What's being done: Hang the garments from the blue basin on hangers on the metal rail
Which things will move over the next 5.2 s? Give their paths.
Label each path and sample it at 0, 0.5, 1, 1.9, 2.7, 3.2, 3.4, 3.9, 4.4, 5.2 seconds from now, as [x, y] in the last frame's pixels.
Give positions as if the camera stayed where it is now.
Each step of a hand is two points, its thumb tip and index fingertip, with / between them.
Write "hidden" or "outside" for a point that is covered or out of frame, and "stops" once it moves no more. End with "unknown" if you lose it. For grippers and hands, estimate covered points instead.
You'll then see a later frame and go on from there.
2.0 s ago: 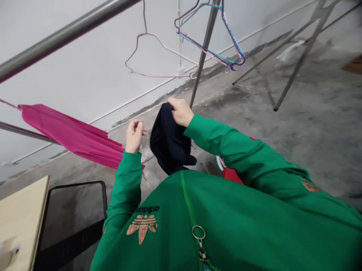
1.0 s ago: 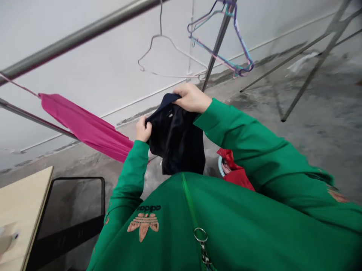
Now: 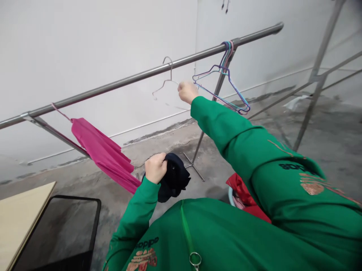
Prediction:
navy blazer: [174, 178] [172, 174] [175, 161] [192, 163] [182, 155] [173, 162] [172, 164] [181, 152] [174, 152] [189, 153]
white wire hanger: [173, 93] [202, 129] [190, 158] [193, 144] [192, 128] [197, 136] [192, 141] [173, 137] [175, 133] [184, 132]
left hand: [163, 159]/[167, 160] [159, 147]/[160, 147] [167, 137]/[168, 138] [156, 151]/[160, 145] [171, 130]/[171, 125] [172, 130]/[172, 127] [168, 136]/[167, 132] [156, 137]/[157, 130] [158, 134]/[158, 127] [149, 151]/[146, 137]
right hand: [179, 89]/[179, 92] [204, 117]/[203, 116] [201, 153]/[200, 153] [184, 137]/[190, 137] [204, 115]/[205, 115] [184, 162]/[187, 149] [189, 151]/[184, 143] [209, 133]/[204, 131] [203, 138]/[198, 128] [208, 132]/[207, 134]

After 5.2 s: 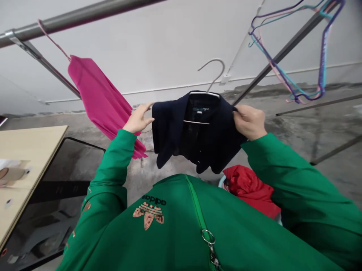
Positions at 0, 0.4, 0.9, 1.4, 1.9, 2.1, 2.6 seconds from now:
navy blazer: [198, 134] [198, 127] [193, 137] [192, 133] [192, 132] [186, 128] [148, 125]
white wire hanger: [203, 107] [209, 105] [197, 111] [197, 109] [197, 97] [170, 90] [119, 51]
left hand: [154, 120]/[154, 102] [150, 115]/[155, 106] [163, 118]/[163, 116] [163, 119]/[160, 119] [147, 123]/[147, 113] [149, 137]/[151, 132] [144, 152]/[146, 148]
right hand: [233, 114]/[231, 117] [244, 113]/[238, 114] [229, 114]/[224, 114] [229, 108]/[220, 107] [222, 104]/[219, 107] [196, 100]/[193, 102] [132, 80]/[131, 77]

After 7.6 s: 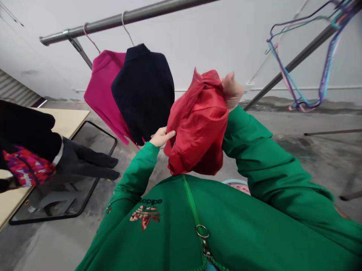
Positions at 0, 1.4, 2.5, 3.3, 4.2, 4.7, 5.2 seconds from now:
red collared shirt: [197, 124] [174, 154] [177, 145] [200, 141] [203, 134] [203, 126] [192, 130]
purple hanger: [303, 60] [304, 42] [232, 153] [194, 139] [221, 125] [213, 117] [220, 107]
left hand: [178, 129]/[179, 126] [177, 124]/[175, 128] [186, 109]/[182, 115] [176, 129]/[173, 128] [173, 120]/[177, 115] [181, 117]/[180, 107] [172, 105]/[181, 97]
right hand: [219, 72]/[203, 82] [333, 39]/[334, 38] [251, 125]/[250, 132] [210, 114]/[212, 123] [231, 111]/[239, 119] [222, 105]/[225, 112] [257, 97]/[253, 106]

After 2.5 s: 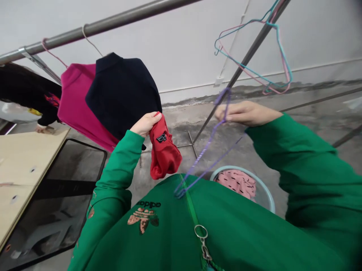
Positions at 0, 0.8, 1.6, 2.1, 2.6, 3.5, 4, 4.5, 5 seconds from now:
red collared shirt: [164, 149] [184, 141] [187, 134] [185, 126] [176, 131] [154, 134] [162, 142] [163, 130] [165, 128]
purple hanger: [214, 147] [178, 140] [199, 122] [191, 116] [195, 107] [194, 108] [177, 108] [164, 108] [166, 105]
left hand: [166, 114]/[163, 119] [161, 133]/[158, 133] [157, 124]/[160, 119] [163, 121]/[161, 111] [152, 112]/[159, 102] [143, 113]/[150, 105] unknown
right hand: [222, 119]/[223, 125] [185, 116]/[191, 123] [205, 109]/[213, 115] [196, 105]/[200, 110] [223, 93]/[222, 101] [163, 141]/[165, 135] [194, 124]/[192, 123] unknown

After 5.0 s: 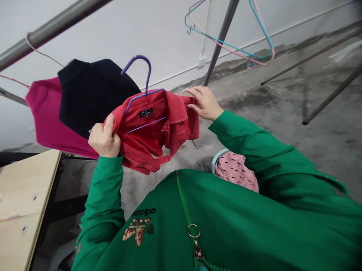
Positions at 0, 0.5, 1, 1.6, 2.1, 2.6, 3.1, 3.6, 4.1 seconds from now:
red collared shirt: [153, 129] [160, 129] [179, 123] [172, 126] [174, 124] [165, 127] [180, 130] [195, 133] [192, 120]
purple hanger: [146, 108] [143, 112] [168, 104] [176, 96] [171, 100] [166, 104] [170, 106] [177, 104] [175, 89]
left hand: [112, 132]/[110, 116] [113, 131]/[110, 118] [131, 138]/[124, 126] [114, 124]/[118, 125] [132, 118]/[133, 120] [124, 117]/[127, 119] [120, 124]/[125, 126] [148, 115]/[137, 101] [146, 102]/[140, 92]
right hand: [188, 106]/[185, 97] [185, 96]/[185, 100] [211, 92]/[201, 94] [212, 93]/[207, 94] [203, 98]/[197, 101] [213, 105]/[204, 105] [217, 113]/[213, 116] unknown

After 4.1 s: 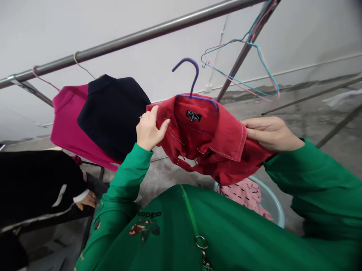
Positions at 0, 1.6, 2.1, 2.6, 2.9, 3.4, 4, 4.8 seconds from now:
red collared shirt: [206, 142] [163, 129] [183, 134] [201, 132] [176, 115] [144, 122] [147, 119] [157, 105]
purple hanger: [193, 111] [170, 107] [172, 111] [181, 94] [155, 70] [129, 72] [131, 72] hidden
left hand: [164, 118]/[159, 108] [150, 108]/[150, 109] [151, 107]/[153, 102] [165, 134]/[165, 114] [157, 149]/[161, 140] [150, 156]/[153, 150] [154, 160]/[157, 155] [182, 172]/[187, 171]
right hand: [238, 133]/[229, 132] [216, 111]/[214, 113] [210, 117]/[210, 118] [229, 114]/[228, 109] [193, 98]/[193, 92] [148, 110]/[150, 113] [149, 109]/[149, 111] unknown

